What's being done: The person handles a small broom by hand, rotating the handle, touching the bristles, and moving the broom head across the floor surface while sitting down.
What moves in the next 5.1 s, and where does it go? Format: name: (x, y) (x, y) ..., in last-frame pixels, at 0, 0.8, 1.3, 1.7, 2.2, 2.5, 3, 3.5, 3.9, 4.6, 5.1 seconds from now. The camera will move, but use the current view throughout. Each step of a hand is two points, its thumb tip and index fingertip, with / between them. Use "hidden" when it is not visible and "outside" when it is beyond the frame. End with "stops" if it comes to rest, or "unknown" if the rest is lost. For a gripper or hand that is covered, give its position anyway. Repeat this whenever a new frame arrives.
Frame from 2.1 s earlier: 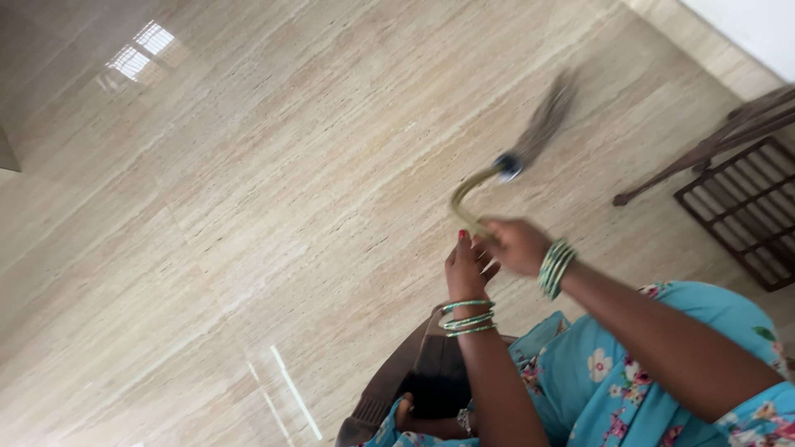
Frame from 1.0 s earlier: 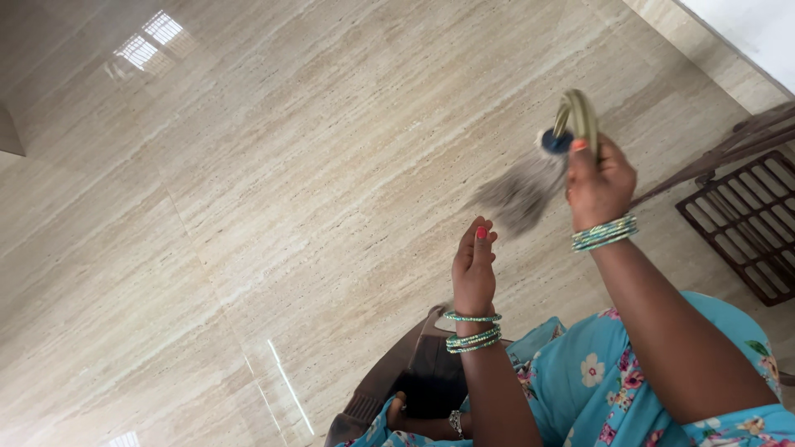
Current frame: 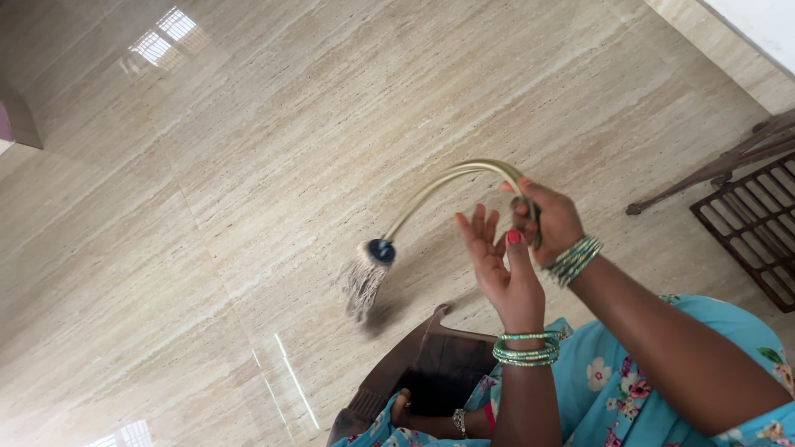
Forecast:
small broom with curved gold handle, blue collar and grey bristles: (380, 252) (587, 115) (417, 252) (447, 246) (601, 100) (580, 154) (403, 238) (477, 212) (628, 98) (407, 245) (448, 233)
left hand: (512, 234)/(455, 213) (488, 236)/(492, 223) (485, 243)/(446, 220) (554, 228)/(542, 207) (498, 228)/(496, 213) (492, 234)/(486, 220) (448, 248)/(442, 231) (458, 241)/(458, 224) (458, 242)/(459, 226) (429, 269)/(429, 253) (437, 256)/(438, 240)
right hand: (526, 183)/(505, 190) (523, 189)/(527, 186) (503, 238)/(488, 234) (565, 167)/(557, 168) (590, 134)/(589, 120) (515, 218)/(529, 224) (545, 199)/(516, 191) (591, 151)/(580, 148) (591, 139)/(590, 128) (518, 213)/(494, 199) (572, 159)/(562, 162)

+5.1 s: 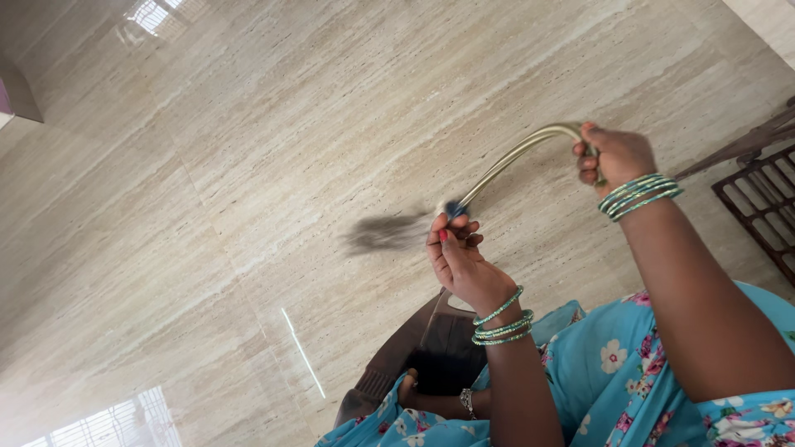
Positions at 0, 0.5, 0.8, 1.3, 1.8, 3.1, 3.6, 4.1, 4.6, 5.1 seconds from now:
small broom with curved gold handle, blue collar and grey bristles: (455, 210) (624, 69) (552, 159) (392, 234) (541, 134) (438, 222) (631, 63) (599, 176) (395, 210) (513, 182)
left hand: (443, 235)/(444, 218) (443, 236)/(443, 219) (443, 238)/(443, 221) (437, 239)/(438, 217) (433, 238)/(433, 218) (414, 255)/(412, 239) (417, 248)/(416, 231) (422, 244)/(421, 228) (428, 240)/(433, 226) (425, 238)/(429, 223)
right hand: (588, 130)/(577, 133) (565, 134)/(569, 108) (489, 242)/(487, 215) (555, 140)/(545, 139) (642, 85)/(658, 63) (597, 120)/(595, 119) (572, 134)/(596, 102) (523, 236)/(533, 233) (607, 99)/(578, 114) (629, 105)/(616, 122)

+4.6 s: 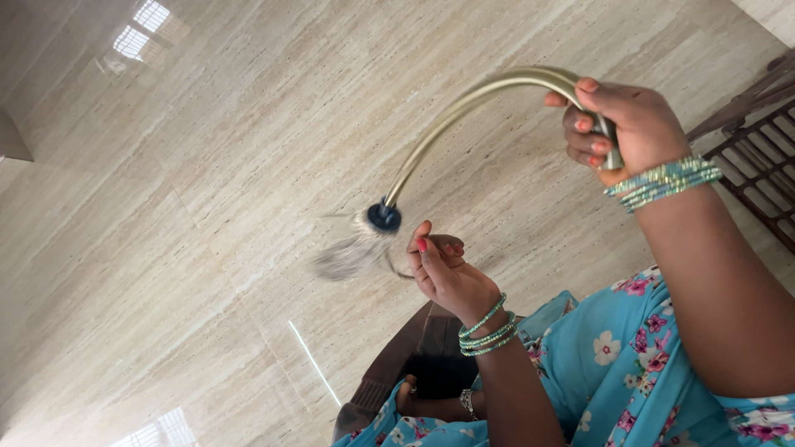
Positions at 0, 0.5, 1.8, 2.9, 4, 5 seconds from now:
small broom with curved gold handle, blue collar and grey bristles: (384, 217) (505, 177) (369, 233) (644, 66) (429, 209) (502, 152)
left hand: (420, 244)/(424, 229) (417, 243)/(420, 227) (422, 277)/(426, 257) (408, 263)/(413, 244) (466, 215)/(447, 202) (451, 217)/(431, 206)
right hand: (587, 88)/(559, 105) (618, 90)/(605, 107) (540, 118)/(512, 135) (554, 122)/(563, 133) (574, 109)/(562, 113) (487, 198)/(487, 188)

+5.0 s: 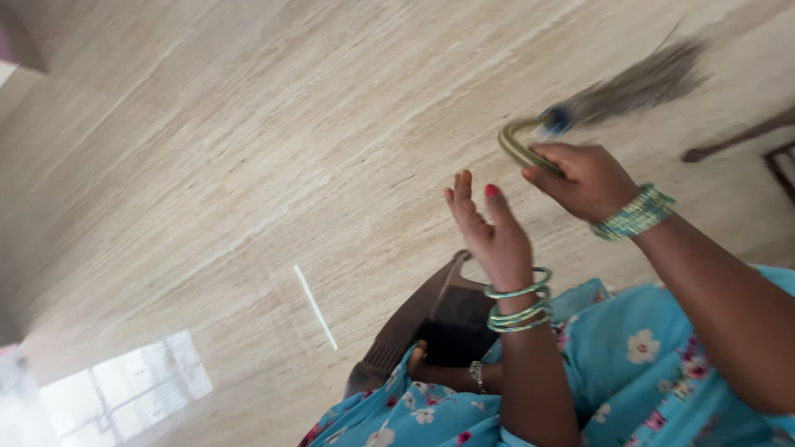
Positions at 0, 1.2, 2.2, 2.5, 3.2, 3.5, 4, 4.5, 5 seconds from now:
small broom with curved gold handle, blue collar and grey bristles: (555, 120) hidden (417, 187) (515, 150) (628, 80) (470, 166) (485, 164) (713, 30) (476, 170)
left hand: (490, 190)/(467, 175) (485, 192)/(453, 178) (508, 183)/(500, 164) (504, 183)/(495, 166) (503, 183)/(494, 167) (500, 183)/(523, 177) (507, 182)/(519, 172) (501, 184)/(517, 173) (494, 193)/(497, 174)

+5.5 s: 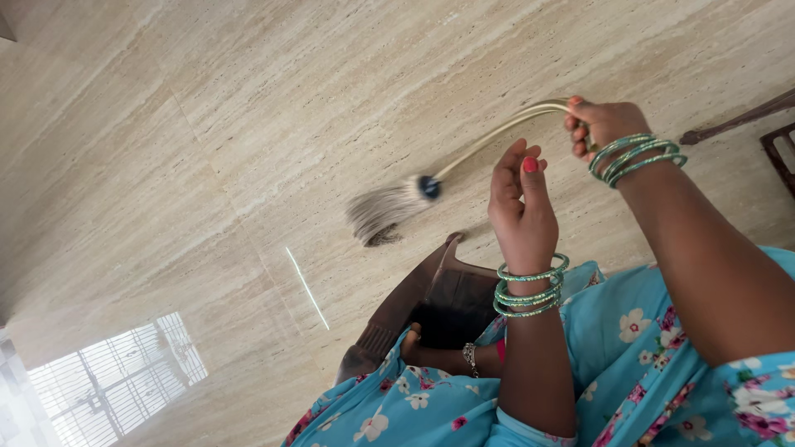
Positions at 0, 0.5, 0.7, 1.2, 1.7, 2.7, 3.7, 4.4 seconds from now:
small broom with curved gold handle, blue collar and grey bristles: (429, 187) (670, 53) (727, 33) (557, 134) (311, 215) (617, 166) (270, 195) (591, 109)
left hand: (532, 162)/(526, 144) (506, 166)/(506, 149) (505, 167)/(506, 149) (497, 174)/(519, 174) (419, 178)/(392, 169) (688, 223)/(691, 179) (384, 207)/(338, 198) (530, 179)/(539, 171)
right hand: (574, 99)/(567, 108) (786, 12)/(771, 27) (734, 19)/(742, 14) (514, 201)/(519, 193) (494, 199)/(485, 178) (689, 200)/(699, 163) (393, 189)/(342, 203) (522, 164)/(530, 189)

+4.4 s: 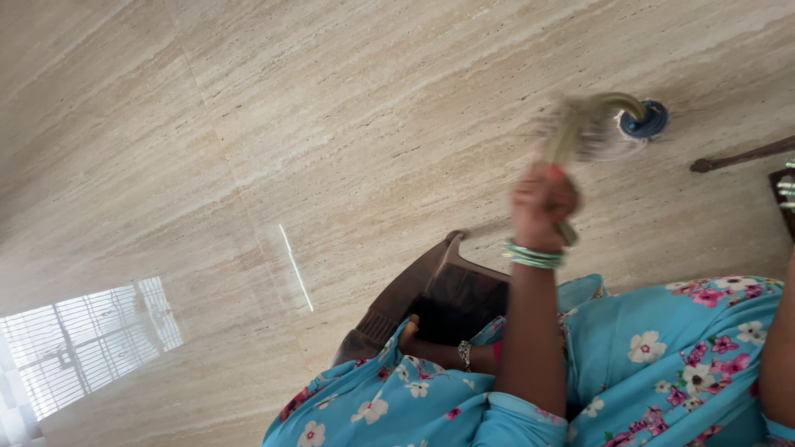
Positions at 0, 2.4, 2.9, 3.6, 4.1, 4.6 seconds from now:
small broom with curved gold handle, blue collar and grey bristles: (642, 118) (375, 156) (594, 131) (398, 152) (531, 120) (704, 69)
left hand: (565, 181)/(575, 174) (520, 146)/(491, 130) (602, 170)/(609, 152) (430, 188)/(419, 145) (634, 177)/(628, 142) (642, 174)/(635, 180)

